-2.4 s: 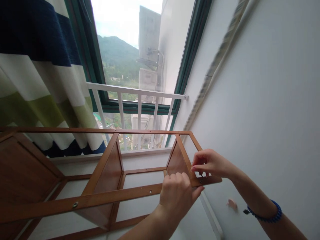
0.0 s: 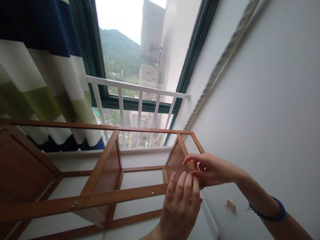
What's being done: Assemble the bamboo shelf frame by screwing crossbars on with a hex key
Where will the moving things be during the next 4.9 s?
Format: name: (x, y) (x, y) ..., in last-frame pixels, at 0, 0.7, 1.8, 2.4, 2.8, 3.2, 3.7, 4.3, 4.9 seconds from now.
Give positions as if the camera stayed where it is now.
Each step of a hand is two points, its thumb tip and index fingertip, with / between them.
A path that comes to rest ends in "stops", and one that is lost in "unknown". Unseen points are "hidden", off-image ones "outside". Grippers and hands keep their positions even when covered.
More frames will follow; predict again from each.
bamboo shelf frame: (109, 175) (112, 173) (108, 174) (108, 174) (111, 173) (113, 169) (109, 175) stops
small metal hex key: (202, 181) (208, 181) hidden (203, 174) (207, 179) (206, 184) (205, 193) (206, 184) (206, 177)
left hand: (201, 196)/(196, 179) (199, 187)/(196, 180) (190, 202)/(197, 192) (199, 186)/(194, 180) (198, 186)/(195, 183) (195, 187)/(195, 180) (191, 204)/(193, 189) (188, 205)/(193, 189) (193, 202)/(195, 188)
right hand: (194, 175)/(186, 168) (220, 186)/(211, 183) (192, 185)/(199, 191) (192, 164)/(196, 167) (210, 172)/(215, 179) (211, 200)/(205, 190) (208, 207)/(194, 184) (191, 174)/(198, 185) (204, 172)/(205, 176)

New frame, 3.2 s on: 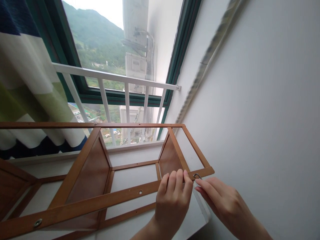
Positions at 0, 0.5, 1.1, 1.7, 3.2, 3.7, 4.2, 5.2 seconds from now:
bamboo shelf frame: (93, 173) (91, 179) (89, 178) (90, 178) (88, 179) (89, 179) (92, 176) (126, 165)
small metal hex key: (198, 177) (196, 186) (197, 178) (197, 169) hidden (196, 172) (198, 172) (215, 193)
left hand: (186, 181)/(186, 174) (183, 197)/(185, 183) (180, 199)/(185, 183) (185, 196)/(186, 182) (184, 197)/(187, 181) (187, 192)/(194, 179) (187, 189)/(193, 177) (188, 180)/(189, 169)
right hand: (202, 192)/(196, 183) (199, 200)/(186, 178) (182, 169)/(189, 179) (195, 165)/(196, 169) (179, 169)/(184, 174) (184, 158)/(187, 162) (202, 165)/(212, 174) (214, 193)/(207, 190)

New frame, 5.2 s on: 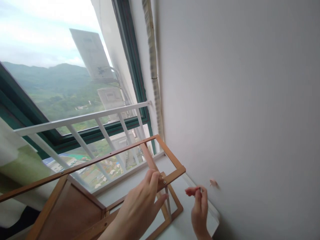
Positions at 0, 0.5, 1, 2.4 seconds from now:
bamboo shelf frame: (82, 207) (83, 210) (89, 212) outside
left hand: (162, 192)/(162, 180) (164, 191)/(161, 184) (166, 190)/(158, 189) (168, 181)/(160, 195)
right hand: (199, 191)/(194, 191) (179, 207)/(178, 210) unknown

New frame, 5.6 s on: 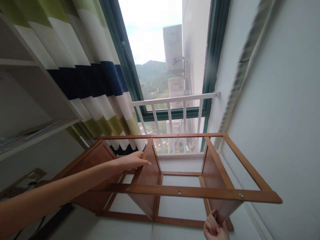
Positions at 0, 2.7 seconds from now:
bamboo shelf frame: (147, 179) (98, 162)
left hand: (149, 164)/(148, 162) (97, 164)/(99, 166)
right hand: (217, 210)/(214, 215) (93, 88)/(111, 110)

